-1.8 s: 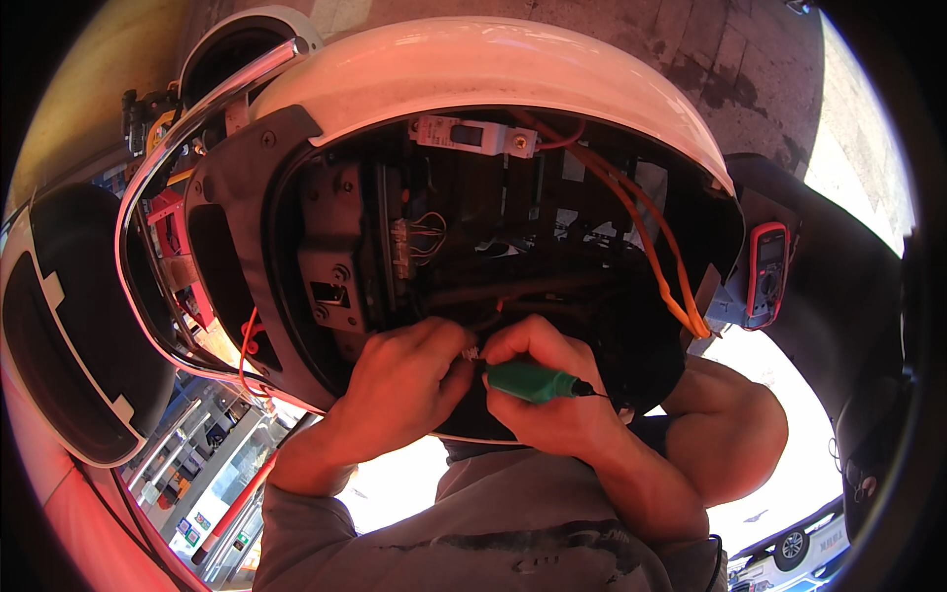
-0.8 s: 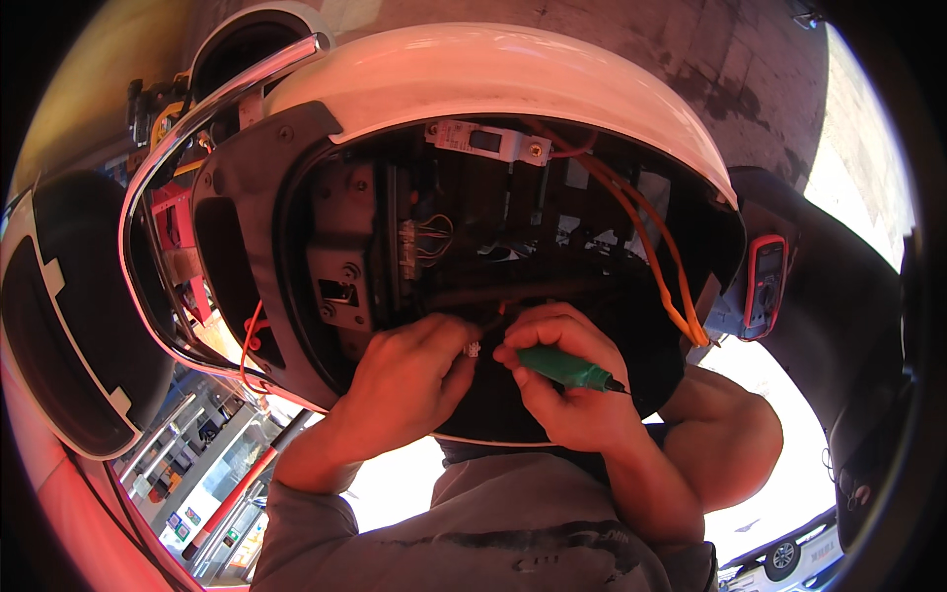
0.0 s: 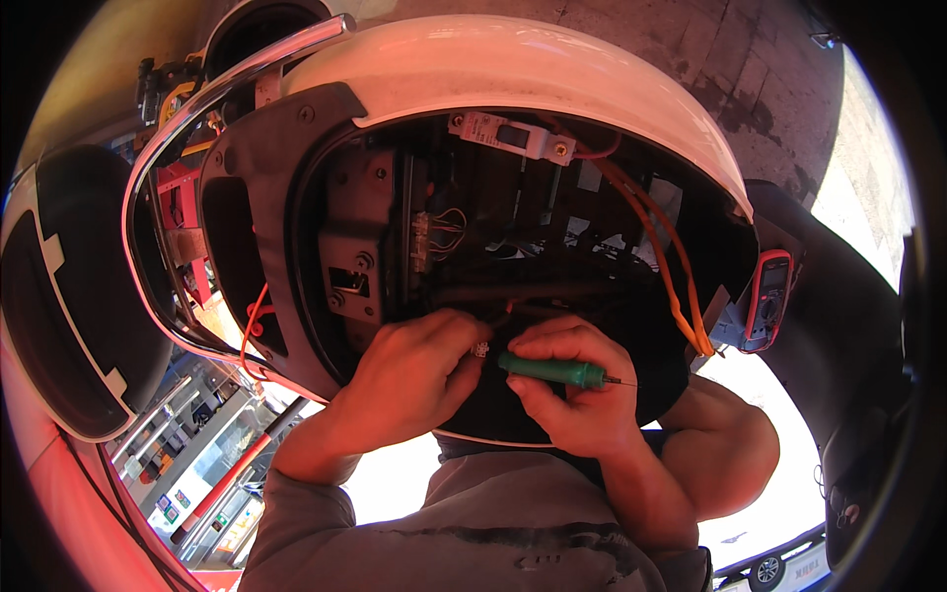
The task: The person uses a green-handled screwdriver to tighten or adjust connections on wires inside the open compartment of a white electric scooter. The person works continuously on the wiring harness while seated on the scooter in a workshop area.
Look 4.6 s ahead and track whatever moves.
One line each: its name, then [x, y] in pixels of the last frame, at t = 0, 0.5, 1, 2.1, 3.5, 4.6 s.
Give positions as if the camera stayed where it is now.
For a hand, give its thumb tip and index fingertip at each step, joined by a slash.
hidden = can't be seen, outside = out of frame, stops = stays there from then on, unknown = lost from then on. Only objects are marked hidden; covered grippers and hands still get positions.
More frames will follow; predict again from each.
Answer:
green-handled screwdriver: [559, 371] [557, 384] [551, 394] [549, 407] [546, 376] [581, 388]
right hand: [512, 383]/[517, 353] [512, 388]/[518, 360] [512, 393]/[515, 371] [512, 399]/[512, 380] [513, 384]/[513, 352] [532, 391]/[538, 368]

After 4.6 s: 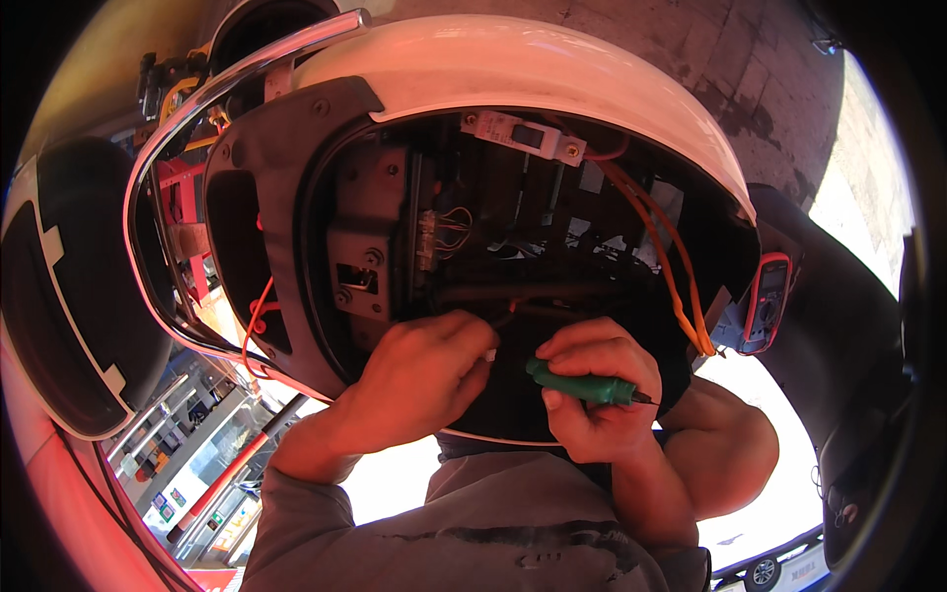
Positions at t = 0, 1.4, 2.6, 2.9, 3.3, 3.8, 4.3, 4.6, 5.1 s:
green-handled screwdriver: [587, 386] [558, 393] [554, 388] [554, 393] [558, 389] [553, 394] [557, 382] [558, 373] [555, 367]
right hand: [538, 389]/[546, 366] [523, 393]/[525, 367] [524, 389]/[524, 367] [524, 394]/[523, 369] [526, 388]/[528, 365] [523, 397]/[520, 366] [525, 387]/[526, 361] [528, 384]/[528, 360] [527, 379]/[528, 354]

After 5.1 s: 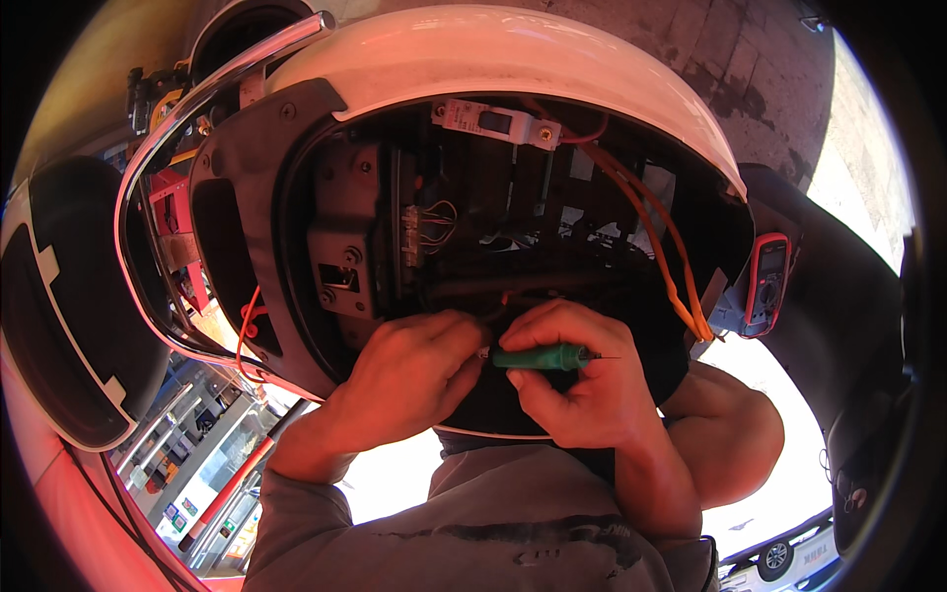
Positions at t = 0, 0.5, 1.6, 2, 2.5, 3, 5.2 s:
green-handled screwdriver: [545, 358] [543, 366] [545, 379] [542, 378] [549, 369] [548, 367] [577, 345]
right hand: [517, 372]/[515, 346] [518, 377]/[513, 353] [515, 380]/[514, 354] [515, 385]/[511, 358] [512, 379]/[510, 355] [501, 374]/[507, 349] [515, 361]/[537, 324]

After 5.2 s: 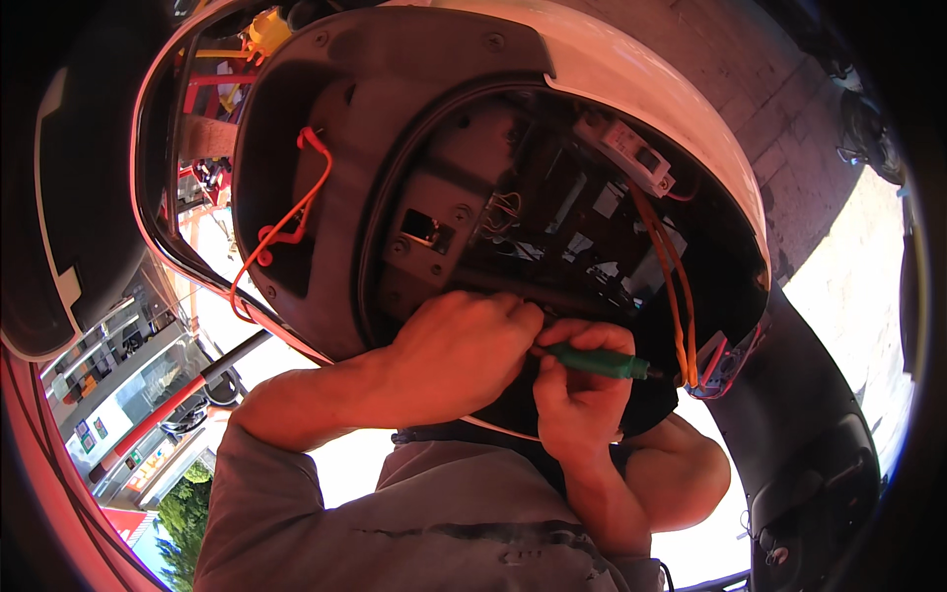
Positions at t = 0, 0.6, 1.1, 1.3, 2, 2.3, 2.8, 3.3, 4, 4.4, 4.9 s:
green-handled screwdriver: [604, 363] [594, 361] [593, 361] [591, 366] [588, 369] [587, 370] [587, 371] [585, 372] [577, 382] stops

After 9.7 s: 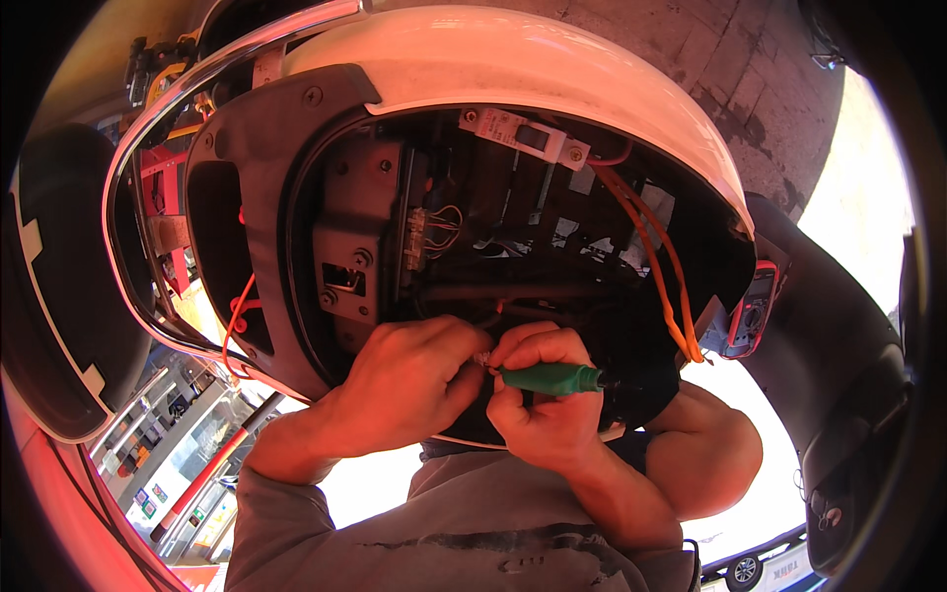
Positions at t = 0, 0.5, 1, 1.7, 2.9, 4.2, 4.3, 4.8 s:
green-handled screwdriver: [555, 379] [555, 379] [531, 371] [510, 311] [498, 311] [487, 220] [488, 216] hidden
left hand: [469, 368]/[480, 349] [474, 367]/[480, 351] [466, 364]/[473, 347] [472, 331]/[469, 314] [462, 338]/[460, 321] [458, 263]/[458, 243] [456, 251]/[461, 230] [449, 199]/[458, 184]
right hand: [498, 380]/[509, 360] [498, 379]/[509, 360] [489, 374]/[494, 358] [474, 326]/[478, 317] [462, 321]/[467, 303] [454, 238]/[462, 220] [452, 226]/[463, 202] [447, 208]/[460, 185]

